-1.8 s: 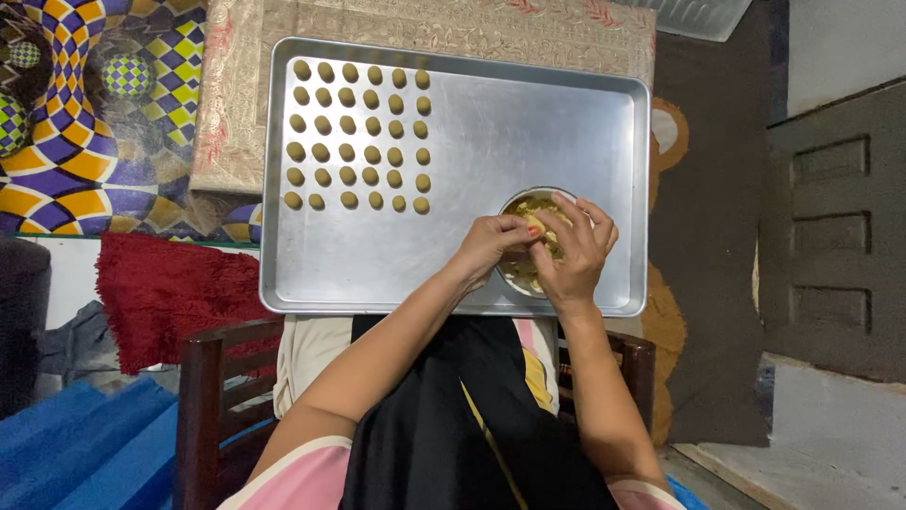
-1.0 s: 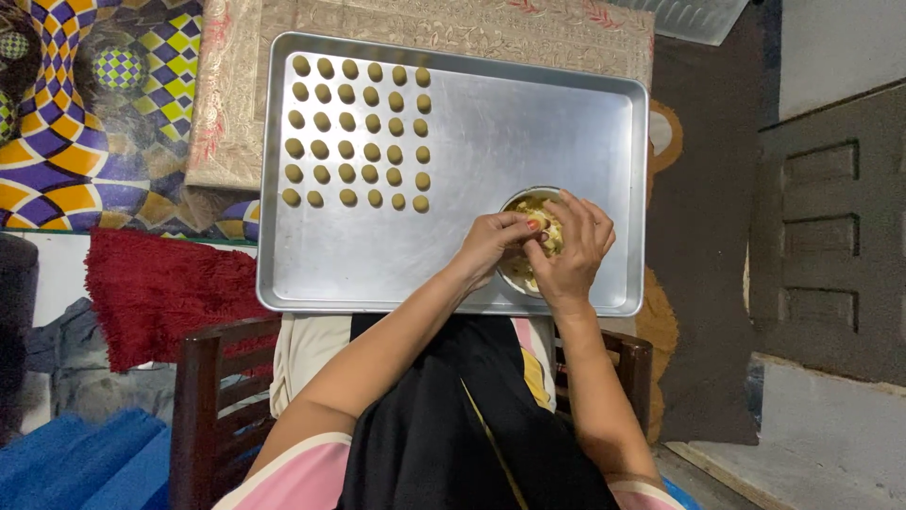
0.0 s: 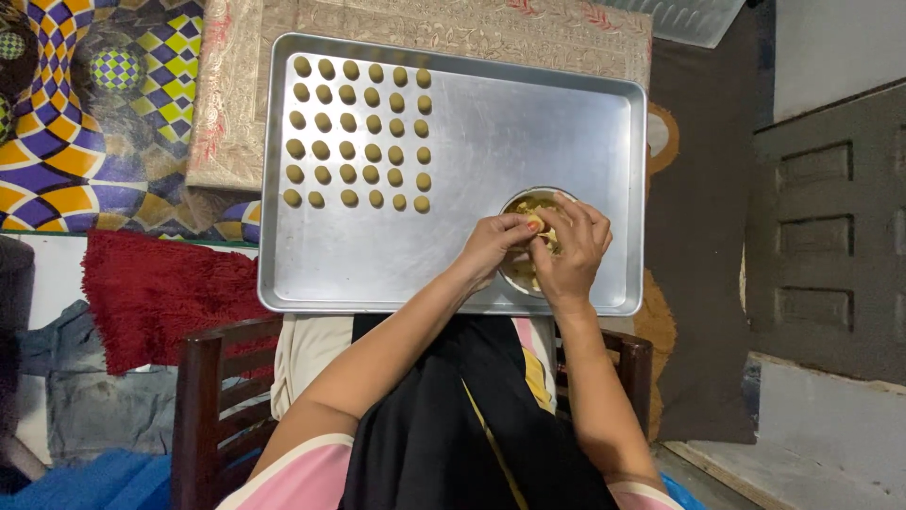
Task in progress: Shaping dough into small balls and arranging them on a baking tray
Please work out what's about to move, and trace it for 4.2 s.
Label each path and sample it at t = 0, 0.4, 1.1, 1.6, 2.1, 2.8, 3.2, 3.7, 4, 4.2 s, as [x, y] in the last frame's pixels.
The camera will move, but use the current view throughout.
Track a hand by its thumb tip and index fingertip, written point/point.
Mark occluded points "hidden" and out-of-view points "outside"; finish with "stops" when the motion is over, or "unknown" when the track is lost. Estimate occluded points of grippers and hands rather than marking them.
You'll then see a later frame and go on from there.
small yellow dough ball: [535, 221] [535, 227] [528, 222] [461, 202] [447, 204] stops
small yellow dough ball: hidden hidden hidden hidden hidden hidden [549, 239] [540, 224] [544, 214] [542, 215]
left hand: [543, 224]/[542, 226] [542, 232]/[542, 227] [536, 225]/[537, 223] [419, 165]/[419, 160] [414, 174]/[414, 161] [533, 208]/[535, 189] [529, 216]/[533, 200] [533, 189]/[551, 188] [533, 197]/[543, 194] [535, 203]/[545, 201]
right hand: [539, 235]/[541, 212] [535, 233]/[541, 217] [530, 234]/[533, 210] [464, 214]/[458, 194] [451, 209]/[451, 187] [538, 267]/[539, 242] [547, 240]/[547, 231] [547, 219]/[549, 201] [550, 208]/[546, 202] [541, 215]/[544, 202]

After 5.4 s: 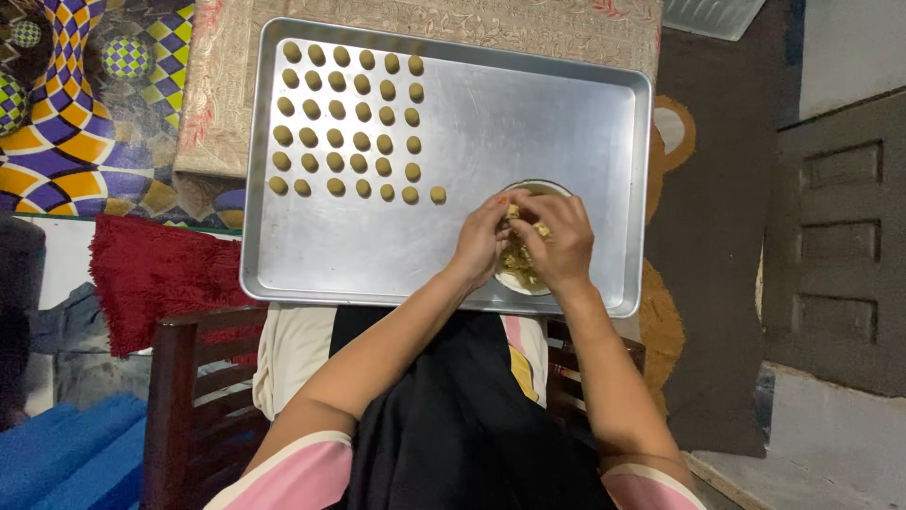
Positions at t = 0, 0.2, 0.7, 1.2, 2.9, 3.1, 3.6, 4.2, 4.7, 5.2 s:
left hand: [507, 197]/[520, 194] [520, 200]/[528, 198] [521, 208]/[524, 201] [518, 212]/[527, 201] [513, 182]/[568, 186] [504, 172]/[553, 156] [540, 222]/[562, 180] [500, 180]/[552, 169] [506, 180]/[567, 180] [489, 173]/[550, 164]
right hand: [513, 219]/[520, 200] [515, 218]/[520, 201] [521, 215]/[526, 207] [537, 209]/[543, 198] [523, 251]/[547, 161] [486, 274]/[491, 196] [516, 233]/[541, 163] [478, 285]/[485, 206] [505, 243]/[539, 165] [482, 274]/[526, 181]

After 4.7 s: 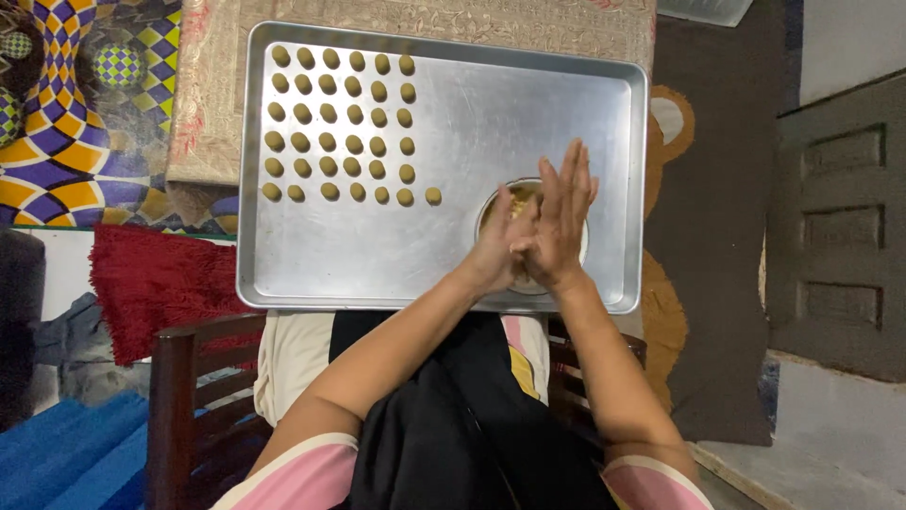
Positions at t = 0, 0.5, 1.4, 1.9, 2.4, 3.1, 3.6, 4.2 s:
small yellow dough ball: hidden hidden hidden hidden hidden hidden [515, 233] [490, 220]
left hand: [499, 179]/[562, 176] [482, 172]/[544, 161] [485, 177]/[552, 166] [482, 163]/[548, 164] [498, 199]/[544, 186] [501, 203]/[544, 176] [481, 170]/[544, 171] [449, 163]/[524, 156]
right hand: [499, 243]/[532, 162] [478, 274]/[520, 179] [495, 232]/[518, 176] [482, 270]/[509, 178] [479, 272]/[516, 177] [475, 249]/[498, 174] [481, 265]/[505, 175] [490, 239]/[498, 187]

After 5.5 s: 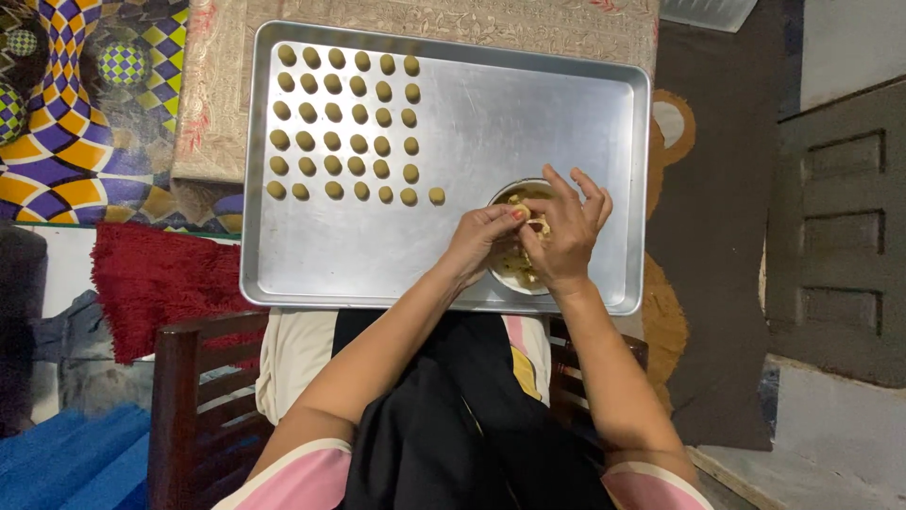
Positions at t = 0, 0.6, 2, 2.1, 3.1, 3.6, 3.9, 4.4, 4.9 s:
small yellow dough ball: [521, 213] [522, 212] [437, 172] stops
small yellow dough ball: hidden hidden hidden hidden hidden [529, 230] [514, 226] [508, 228] [512, 222]
left hand: [525, 211]/[529, 212] [525, 213]/[527, 212] [389, 152]/[395, 149] [389, 156]/[394, 152] [496, 196]/[499, 180] [500, 195]/[506, 178] [501, 175]/[533, 173] [500, 173]/[544, 176] [521, 194]/[533, 178]
right hand: [521, 214]/[527, 203] [523, 217]/[526, 202] [444, 185]/[437, 166] [443, 183]/[436, 165] [517, 250]/[521, 240] [533, 234]/[527, 211] [516, 227]/[516, 210] [507, 228]/[508, 213] [517, 220]/[522, 212]

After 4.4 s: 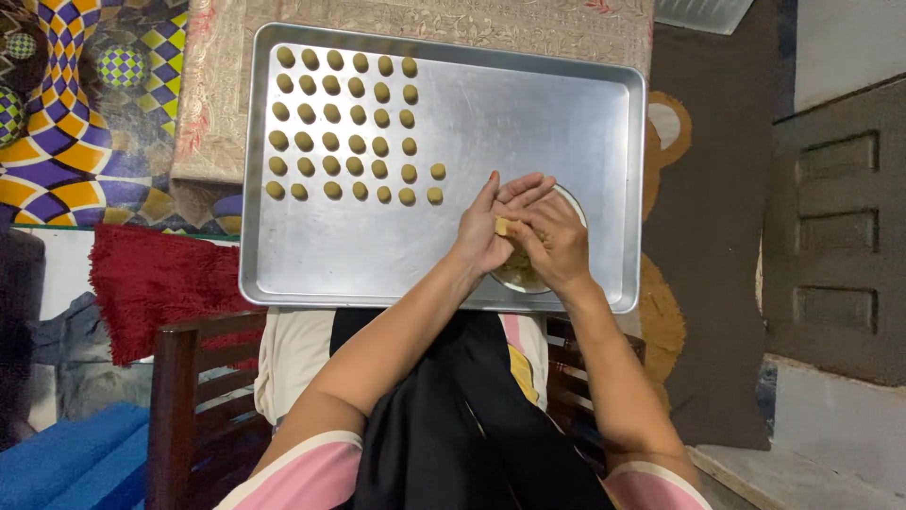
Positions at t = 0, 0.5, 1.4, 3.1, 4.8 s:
small yellow dough ball: [503, 225] [507, 219] [482, 203] hidden hidden
left hand: [495, 172]/[538, 174] [515, 191]/[527, 176] [489, 184]/[495, 162] [510, 167]/[553, 152] [517, 200]/[551, 173]
right hand: [501, 225]/[503, 210] [512, 217]/[516, 209] [513, 236]/[514, 229] [518, 228]/[535, 154] [498, 213]/[518, 147]

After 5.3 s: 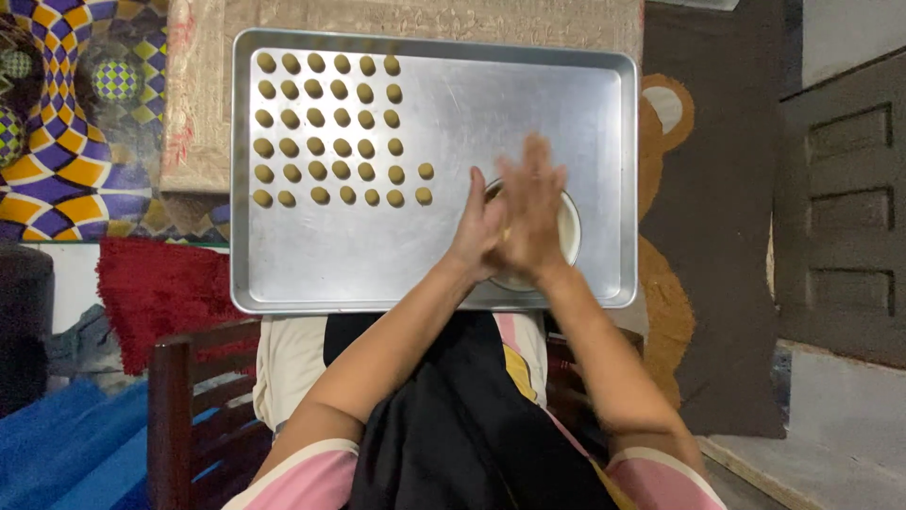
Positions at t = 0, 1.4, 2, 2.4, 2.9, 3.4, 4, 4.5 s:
small yellow dough ball: [505, 232] [511, 226] [510, 227] [510, 227] hidden hidden hidden [483, 211]
left hand: [474, 158]/[549, 158] [474, 158]/[545, 160] [470, 234]/[502, 173] [485, 168]/[547, 173] [466, 158]/[533, 153] [461, 183]/[523, 157] [459, 186]/[507, 155] [437, 157]/[511, 149]
right hand: [479, 236]/[501, 156] [474, 255]/[514, 153] [474, 261]/[494, 161] [481, 240]/[501, 156] [476, 246]/[502, 160] [470, 254]/[491, 161] [463, 261]/[479, 168] [480, 228]/[483, 182]

